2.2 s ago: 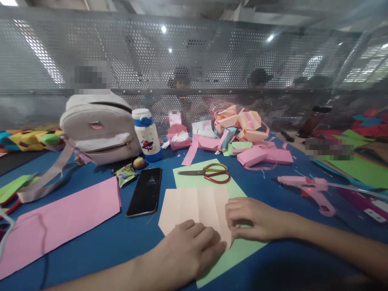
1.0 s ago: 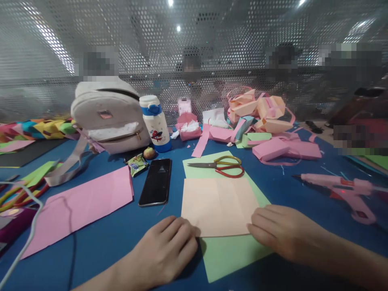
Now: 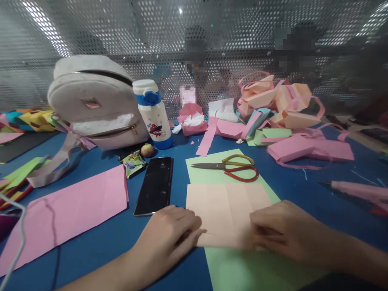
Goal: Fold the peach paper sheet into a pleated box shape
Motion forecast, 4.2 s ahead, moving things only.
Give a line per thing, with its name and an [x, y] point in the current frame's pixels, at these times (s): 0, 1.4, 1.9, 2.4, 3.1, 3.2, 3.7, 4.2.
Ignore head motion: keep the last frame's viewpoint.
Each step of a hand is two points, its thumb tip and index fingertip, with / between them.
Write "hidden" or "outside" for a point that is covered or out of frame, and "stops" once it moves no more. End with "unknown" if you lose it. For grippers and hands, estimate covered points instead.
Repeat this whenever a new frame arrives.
right hand: [253, 239]/[272, 243] [255, 243]/[262, 252] [251, 234]/[258, 247] [244, 233]/[235, 232] [233, 238]/[240, 245] [234, 236]/[240, 245] [238, 235]/[238, 244] [235, 238]/[244, 249]

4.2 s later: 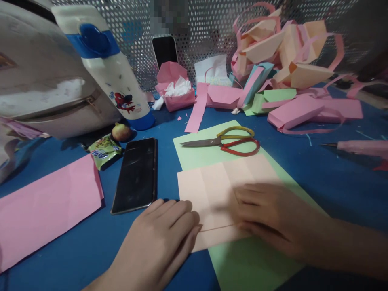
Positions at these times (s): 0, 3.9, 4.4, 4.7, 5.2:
right hand: [238, 223]/[248, 232] [246, 209]/[250, 216] [259, 246]/[235, 232] [277, 229]/[251, 221] [250, 216]/[254, 215]

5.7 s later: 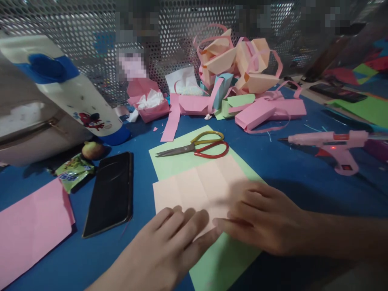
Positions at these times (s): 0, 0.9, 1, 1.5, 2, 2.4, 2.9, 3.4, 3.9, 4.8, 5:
peach paper sheet: [201, 197] [209, 192] [209, 192] [206, 192] [208, 191] [207, 198] [206, 200] [206, 201] [208, 203] [207, 196] [204, 193]
left hand: [197, 246]/[219, 228] [183, 234]/[224, 228] stops
right hand: [231, 220]/[223, 222] [295, 196]/[262, 186] [289, 203]/[257, 189] [262, 236]/[238, 213] [290, 217]/[267, 204] [250, 203]/[254, 206] [245, 201]/[254, 208] [245, 202]/[256, 210] [254, 199]/[257, 206] [246, 210]/[253, 215] [241, 208]/[244, 210]

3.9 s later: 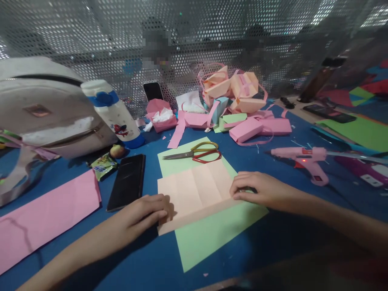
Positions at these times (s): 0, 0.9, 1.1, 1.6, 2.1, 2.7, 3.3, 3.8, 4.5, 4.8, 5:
peach paper sheet: [196, 194] [197, 189] [195, 188] [196, 188] [195, 188] [195, 188] [194, 190] [198, 192] [196, 200] [193, 206] [194, 203]
left hand: [167, 210]/[169, 225] [212, 210]/[211, 214] [212, 207]/[210, 211] [204, 204]/[199, 215] [201, 204]/[194, 217] [198, 209]/[208, 206] [199, 218]/[210, 213] [195, 219]/[209, 213] [131, 265]/[165, 239] [195, 278]/[201, 236] [211, 287]/[210, 235]
right hand: [232, 195]/[235, 201] [225, 203]/[231, 208] [223, 202]/[226, 205] [221, 201]/[224, 203] [217, 203]/[222, 204] [218, 202]/[219, 203] [230, 212]/[221, 210] [254, 201]/[246, 201] [253, 204]/[253, 208] [216, 254]/[200, 212] [209, 265]/[195, 216]

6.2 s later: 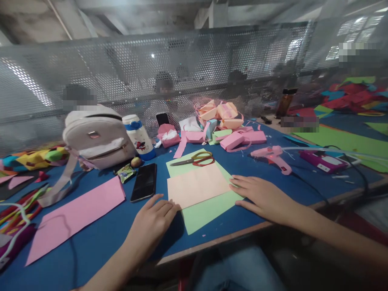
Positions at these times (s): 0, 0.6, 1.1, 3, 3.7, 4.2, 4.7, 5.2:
peach paper sheet: [196, 185] [204, 183] stops
left hand: [173, 210]/[180, 208] [193, 201]/[198, 205] [193, 193]/[196, 196] [185, 201]/[198, 195] [197, 217]/[200, 203] [186, 211]/[192, 196] [183, 215]/[190, 195] [196, 226]/[199, 200]
right hand: [236, 201]/[229, 188] [216, 212]/[204, 205] [212, 208]/[203, 203] [209, 202]/[201, 204] [209, 206]/[200, 206] stops

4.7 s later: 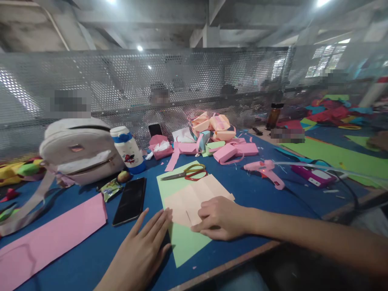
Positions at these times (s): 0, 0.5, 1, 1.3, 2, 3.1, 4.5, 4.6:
left hand: [171, 242]/[180, 217] [186, 256]/[190, 223] [183, 251]/[184, 219] [193, 256]/[194, 223] [192, 262]/[197, 224] [188, 226]/[195, 224] [202, 233]/[219, 226] [202, 231]/[217, 224]
right hand: [201, 233]/[193, 232] [201, 232]/[192, 232] [202, 233]/[193, 233] [203, 234]/[192, 232] [209, 234]/[198, 226] [223, 204]/[219, 203] [228, 214]/[224, 221] [227, 216]/[223, 221]

